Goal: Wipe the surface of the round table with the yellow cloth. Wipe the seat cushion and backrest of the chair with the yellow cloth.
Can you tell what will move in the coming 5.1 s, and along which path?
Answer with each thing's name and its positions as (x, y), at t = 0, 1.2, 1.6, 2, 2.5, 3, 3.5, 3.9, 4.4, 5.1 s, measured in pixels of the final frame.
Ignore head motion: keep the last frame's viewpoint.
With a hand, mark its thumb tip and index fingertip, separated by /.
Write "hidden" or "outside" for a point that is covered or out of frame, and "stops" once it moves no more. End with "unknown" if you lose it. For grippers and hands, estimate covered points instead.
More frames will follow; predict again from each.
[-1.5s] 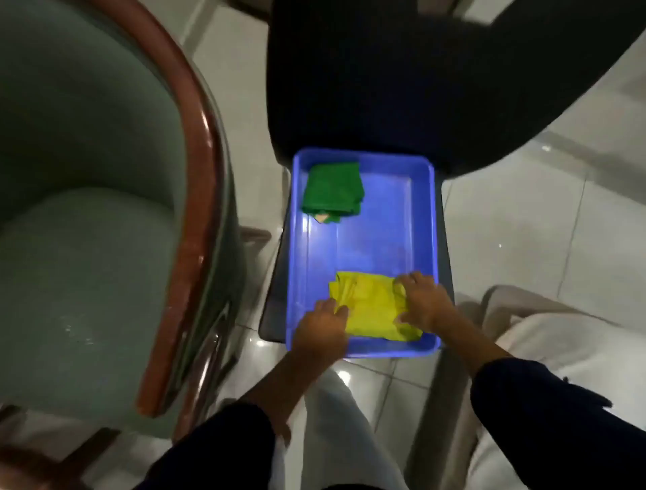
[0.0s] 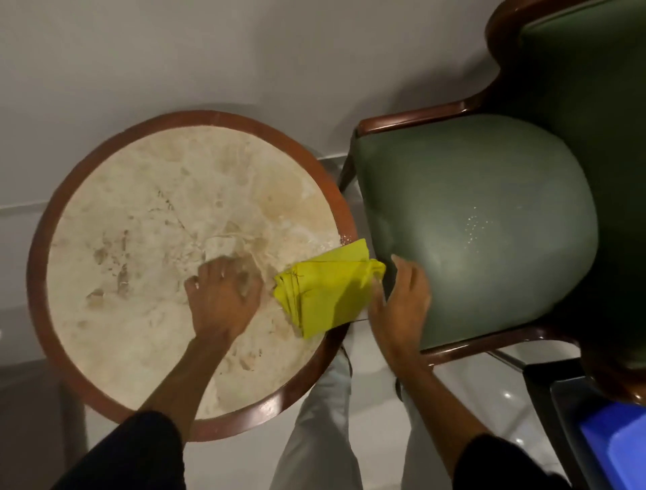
yellow cloth: (328, 288) (322, 252) (261, 145) (326, 264) (356, 176) (474, 231) (571, 201) (508, 241) (389, 175) (478, 270)
left hand: (257, 276)/(243, 269) (238, 241)/(220, 218) (237, 240)/(218, 218) (229, 239)/(204, 223) (247, 227)/(227, 212) (382, 196)/(370, 168) (381, 198)/(371, 169) (382, 191)/(366, 156) (378, 177)/(358, 148) (387, 193)/(369, 166)
right hand: (378, 279)/(397, 260) (298, 264)/(321, 225) (244, 150)/(255, 121) (306, 276)/(314, 243) (372, 158)/(360, 162) (448, 229)/(466, 207) (551, 192)/(570, 179) (482, 226)/(504, 217) (367, 208)/(364, 178) (453, 266)/(470, 248)

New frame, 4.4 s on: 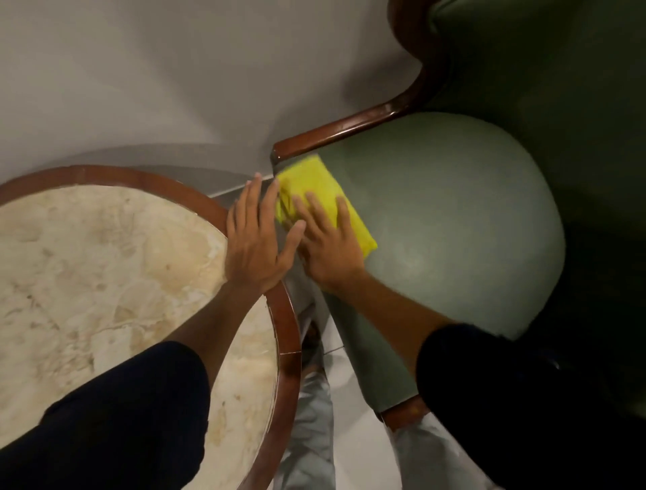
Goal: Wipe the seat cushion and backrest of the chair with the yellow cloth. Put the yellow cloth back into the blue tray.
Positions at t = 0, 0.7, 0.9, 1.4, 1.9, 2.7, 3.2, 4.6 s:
yellow cloth: (320, 205) (441, 305) (410, 311) (481, 282) outside outside outside outside
left hand: (300, 219)/(271, 183) (316, 234)/(292, 201) (385, 254)/(370, 220) (467, 274)/(445, 258) outside outside outside outside
right hand: (301, 249)/(291, 213) (412, 305)/(428, 278) (389, 339)/(397, 299) (512, 322)/(546, 326) outside outside outside outside

